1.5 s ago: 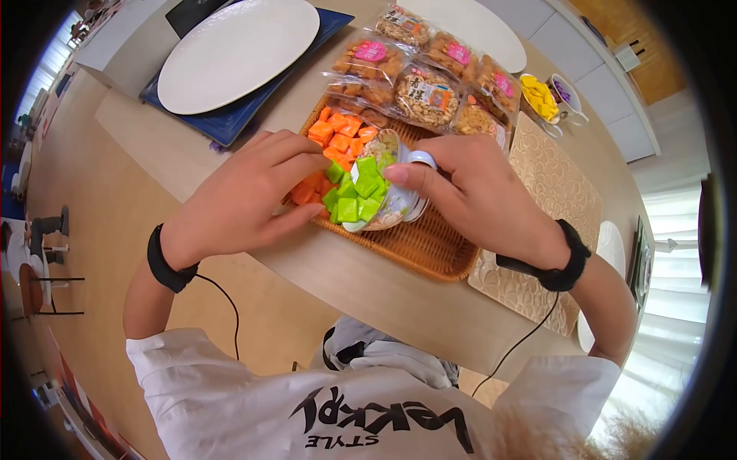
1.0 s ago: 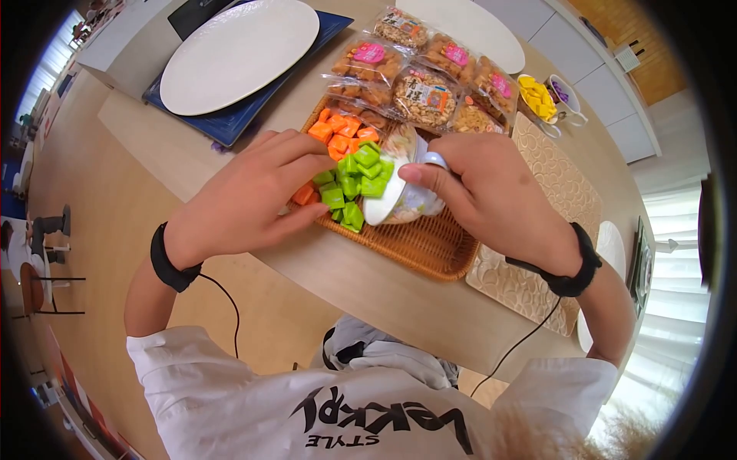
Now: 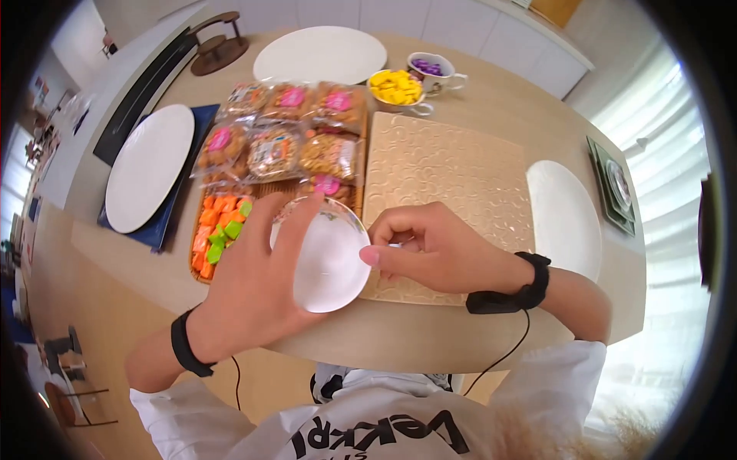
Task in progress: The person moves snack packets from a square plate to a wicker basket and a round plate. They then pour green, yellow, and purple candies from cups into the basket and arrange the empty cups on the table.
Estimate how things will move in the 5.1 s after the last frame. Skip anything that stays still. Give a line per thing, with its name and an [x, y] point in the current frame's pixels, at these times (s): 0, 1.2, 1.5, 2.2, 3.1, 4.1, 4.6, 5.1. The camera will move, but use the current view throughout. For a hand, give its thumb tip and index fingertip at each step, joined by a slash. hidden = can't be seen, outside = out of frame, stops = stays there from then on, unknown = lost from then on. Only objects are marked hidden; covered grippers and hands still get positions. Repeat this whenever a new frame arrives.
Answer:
white floral teacup: [322, 255] [475, 107] [469, 108] stops
white floral teacup: [396, 94] [396, 94] [396, 94] [396, 94] [396, 94] [396, 92] [376, 103] [295, 219]
green wrapped candies: [227, 235] [227, 235] [227, 235] [250, 255] [249, 237] [247, 235] [245, 244] [236, 218]
yellow wrapped candies: [396, 86] [396, 86] [396, 86] [396, 86] [396, 86] [396, 85] [379, 95] [296, 215]
left hand: [331, 303]/[317, 199] [272, 275]/[262, 212] [259, 272]/[249, 218] [249, 250]/[253, 230] [259, 267]/[256, 243] [258, 272]/[248, 250] [248, 272]/[244, 247] [251, 275]/[252, 268]
right hand: [368, 259]/[381, 260] [491, 116]/[491, 126] [490, 117]/[489, 126] [497, 88]/[500, 93] [424, 92]/[431, 112] [416, 91]/[416, 101] [421, 93]/[422, 119] [341, 198]/[359, 225]

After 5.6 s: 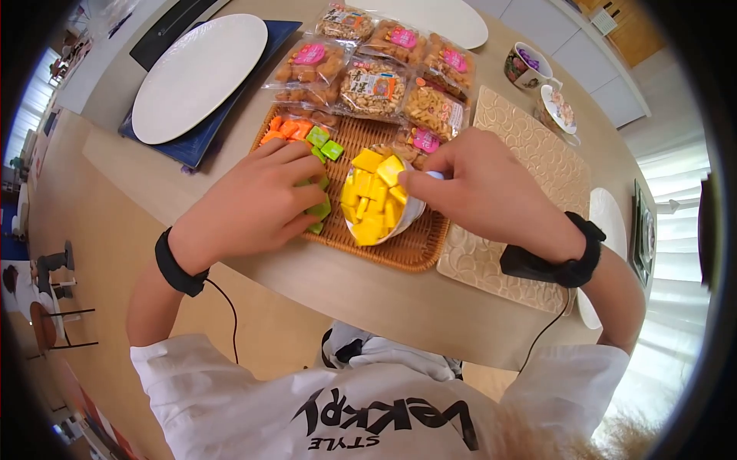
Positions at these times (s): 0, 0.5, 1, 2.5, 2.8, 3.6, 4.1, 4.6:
white floral teacup: [386, 200] [372, 198] [388, 198] [453, 204] [528, 78] [492, 72] [510, 72] [503, 75]
green wrapped candies: [320, 172] [316, 151] stops
yellow wrapped candies: [373, 195] [347, 194] [343, 193] [339, 184] stops
left hand: [304, 220]/[309, 205] [302, 223]/[308, 197] [306, 221]/[325, 177] [458, 263]/[494, 136] [529, 112]/[557, 51] [497, 89]/[522, 71] [518, 85]/[551, 56] [332, 206]/[362, 159]
right hand: [420, 182]/[444, 193] [392, 211]/[403, 204] [393, 194]/[420, 197] [514, 230]/[520, 208] [607, 206]/[605, 195] [616, 246]/[614, 239] [605, 254]/[606, 246] [474, 228]/[468, 209]

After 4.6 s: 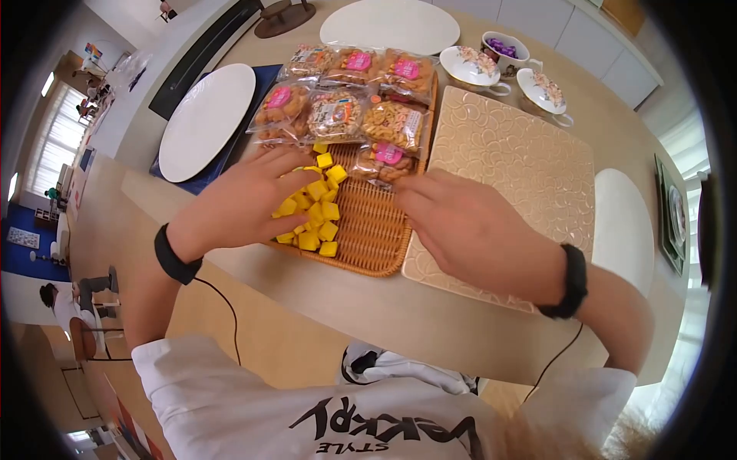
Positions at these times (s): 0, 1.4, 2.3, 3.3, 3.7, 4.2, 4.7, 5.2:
white mug with animal picture: [503, 54] [503, 54] [503, 54] [502, 54] [514, 32] [421, 106] [349, 197] [347, 187]
yellow wrapped candies: [311, 207] [322, 216] [318, 220] [315, 199] [319, 193] [324, 189] [315, 202] [321, 202]
purple wrapped candies: [502, 47] [502, 47] [502, 47] [500, 47] [511, 26] [428, 110] [364, 244] [368, 232]
left hand: [296, 221]/[316, 180] [311, 242]/[322, 191] [331, 212]/[340, 172] [332, 232]/[337, 223] [335, 255]/[333, 230] [326, 249]/[319, 238] [308, 260]/[303, 245] [309, 251]/[306, 235]
right hand: [422, 229]/[413, 211] [318, 150]/[330, 146] [535, 58]/[531, 67] [529, 53]/[531, 68] [544, 30]/[541, 39] [482, 96]/[481, 106] [394, 229]/[400, 215] [401, 231]/[417, 232]

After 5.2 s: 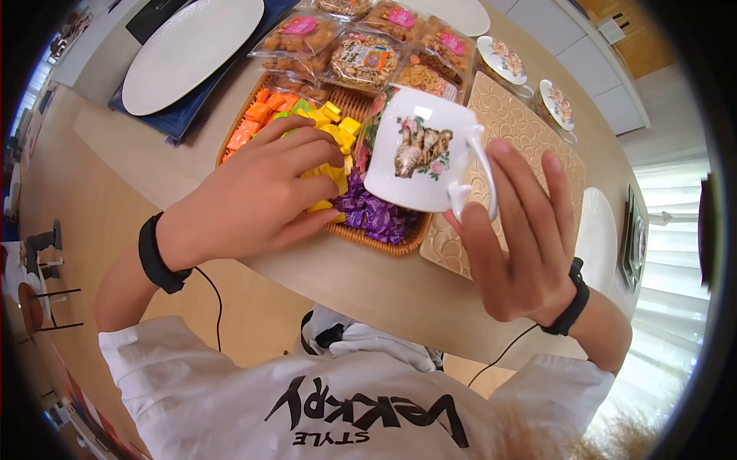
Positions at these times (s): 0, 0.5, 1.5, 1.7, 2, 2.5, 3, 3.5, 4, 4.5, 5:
white mug with animal picture: [419, 149] [465, 151] [531, 60] [525, 60] [525, 61] [535, 60] stops
yellow wrapped candies: [328, 155] [328, 155] [328, 155] [328, 155] [328, 155] [328, 155] [328, 155] [328, 155] [328, 155] [331, 133] [343, 139]
purple wrapped candies: [374, 209] [374, 209] [374, 209] [374, 209] [374, 209] [388, 203] [381, 205] [376, 204] [372, 209] [369, 206] [377, 205]
left hand: [324, 217]/[327, 197] [346, 206]/[358, 179] [358, 191]/[376, 166] [357, 190]/[372, 165] [350, 194]/[367, 168] [374, 215]/[406, 174] [358, 222]/[388, 176] [348, 212]/[376, 171] [342, 224]/[378, 189] [335, 212]/[338, 196] [349, 211]/[350, 198]
right hand: [461, 212]/[486, 217] [533, 157]/[533, 155] [560, 68]/[556, 75] [554, 66]/[550, 76] [553, 71]/[551, 81] [564, 58]/[563, 60] [420, 207]/[418, 187] [415, 227]/[399, 200] [406, 211]/[380, 184] [422, 243]/[408, 224] [429, 226]/[417, 209]

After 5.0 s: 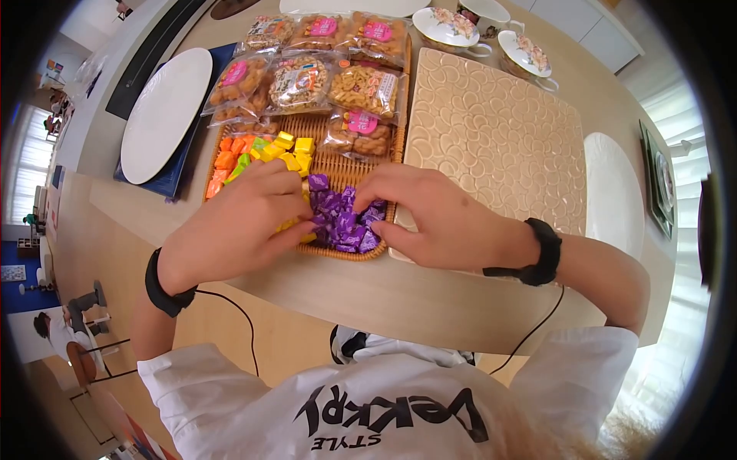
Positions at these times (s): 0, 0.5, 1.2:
yellow wrapped candies: [288, 167] [284, 164] [291, 195]
left hand: [303, 232]/[301, 220] [303, 248]/[315, 236] [280, 200]/[291, 187]
right hand: [383, 229]/[368, 214] [382, 225]/[369, 210] [334, 188]/[315, 179]

